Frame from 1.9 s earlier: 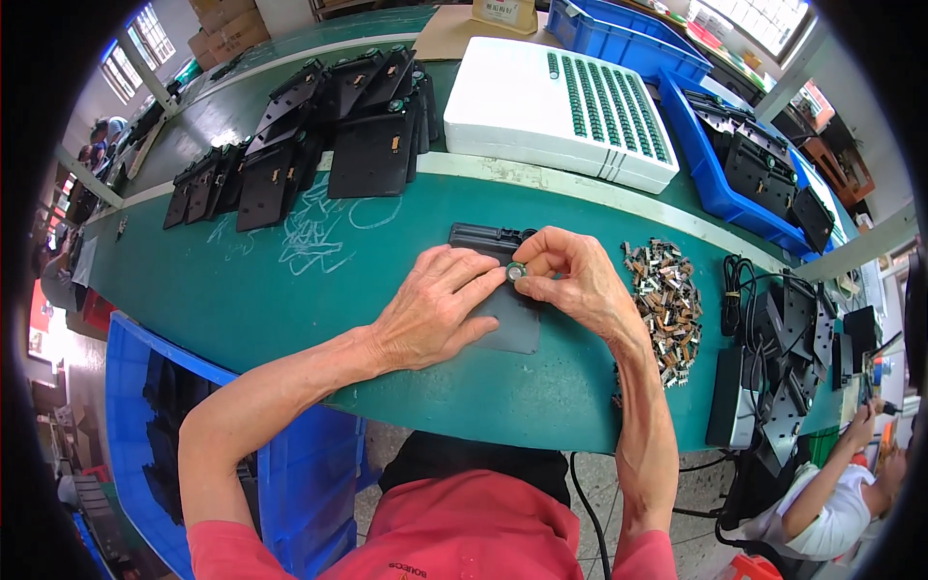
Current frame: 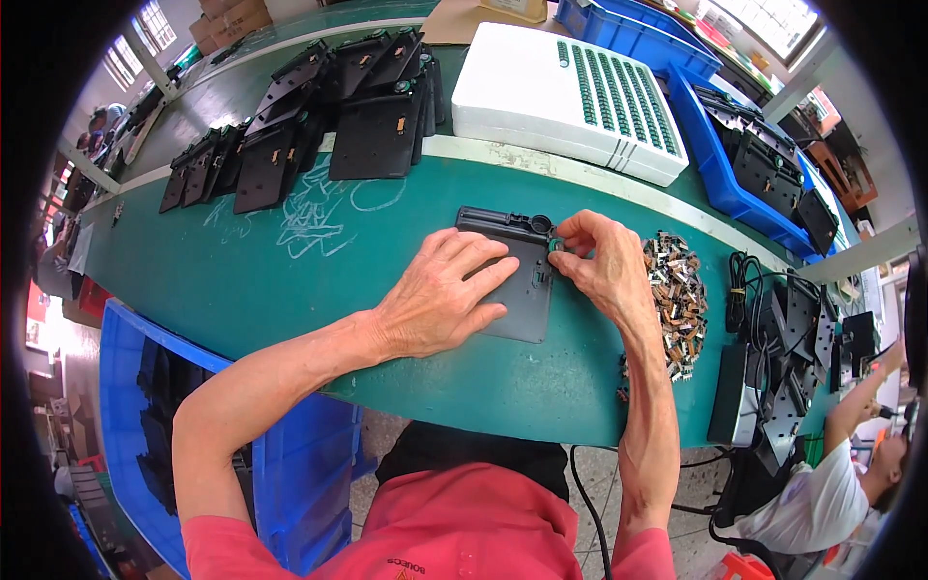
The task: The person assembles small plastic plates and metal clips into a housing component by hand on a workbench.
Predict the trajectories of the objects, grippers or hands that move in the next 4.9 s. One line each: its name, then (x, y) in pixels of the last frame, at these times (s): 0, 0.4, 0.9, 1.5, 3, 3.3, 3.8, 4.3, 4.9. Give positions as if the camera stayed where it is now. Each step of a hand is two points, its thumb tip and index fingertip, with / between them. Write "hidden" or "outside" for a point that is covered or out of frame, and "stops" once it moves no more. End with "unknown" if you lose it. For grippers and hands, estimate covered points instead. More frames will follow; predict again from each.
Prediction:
small round green and silver insert: (557, 246) (561, 244) (570, 252) (573, 227) (545, 224) stops
small copper and silver metal clip: hidden hidden hidden hidden hidden hidden hidden (634, 253) (605, 249)
right hand: (556, 258)/(565, 235) (559, 250)/(568, 238) (587, 258)/(582, 236) (575, 242)/(572, 221) (558, 229)/(551, 215) (557, 227)/(550, 213) (567, 231)/(563, 210) (643, 259)/(636, 246) (615, 251)/(607, 239)

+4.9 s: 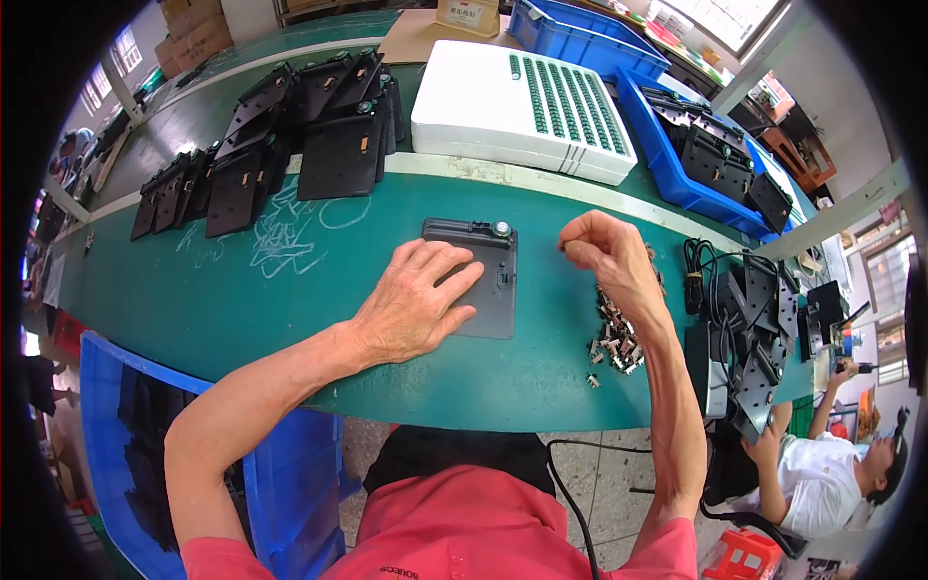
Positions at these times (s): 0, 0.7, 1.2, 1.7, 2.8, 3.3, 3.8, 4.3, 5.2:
small copper and silver metal clip: (563, 248) (513, 280) (527, 281) (517, 283) (496, 277) stops
left hand: (464, 313)/(477, 269) (464, 314)/(477, 270) (467, 313)/(477, 273) (466, 314)/(479, 271) (472, 314)/(486, 270) (470, 315)/(484, 271) (468, 314)/(482, 270) (467, 311)/(475, 271) (461, 294)/(462, 246)
right hand: (571, 249)/(563, 239) (525, 287)/(515, 271) (540, 286)/(528, 275) (527, 297)/(523, 279) (515, 290)/(513, 270) (519, 291)/(516, 271) (519, 290)/(515, 271) (523, 304)/(532, 290) (510, 307)/(511, 299)

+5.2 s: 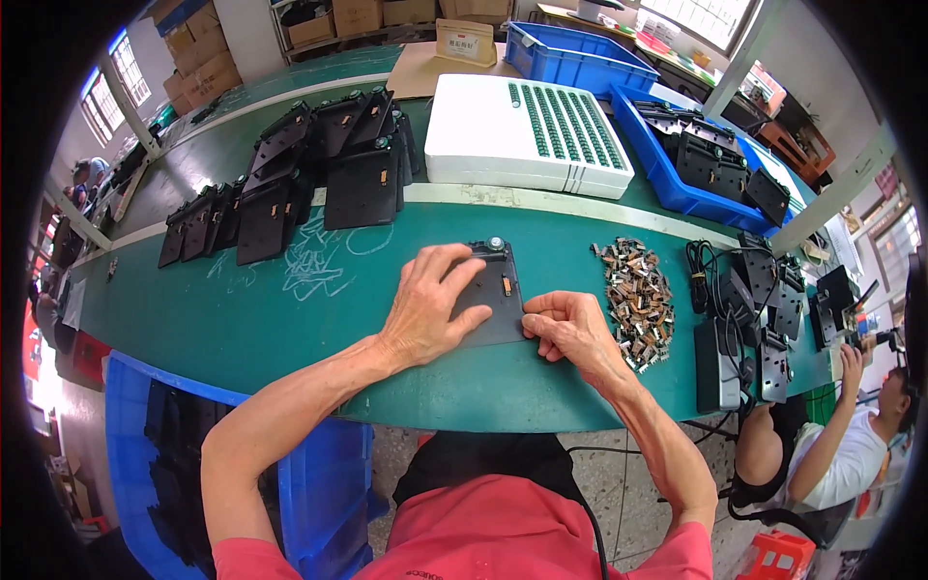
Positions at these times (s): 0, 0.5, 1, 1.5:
black plastic housing plate: (477, 293) (466, 296) (457, 304) (470, 303)
small round green and silver insert: (496, 244) (481, 242) (470, 248) (481, 238)
small copper and silver metal clip: (506, 286) (495, 282) (483, 289) (501, 283)
left hand: (479, 310)/(477, 265) (438, 251)/(436, 244) (438, 272)/(431, 254) (445, 266)/(441, 244)
right hand: (525, 319)/(525, 313) (525, 321)/(524, 317) (526, 322)/(523, 318) (517, 331)/(505, 332)

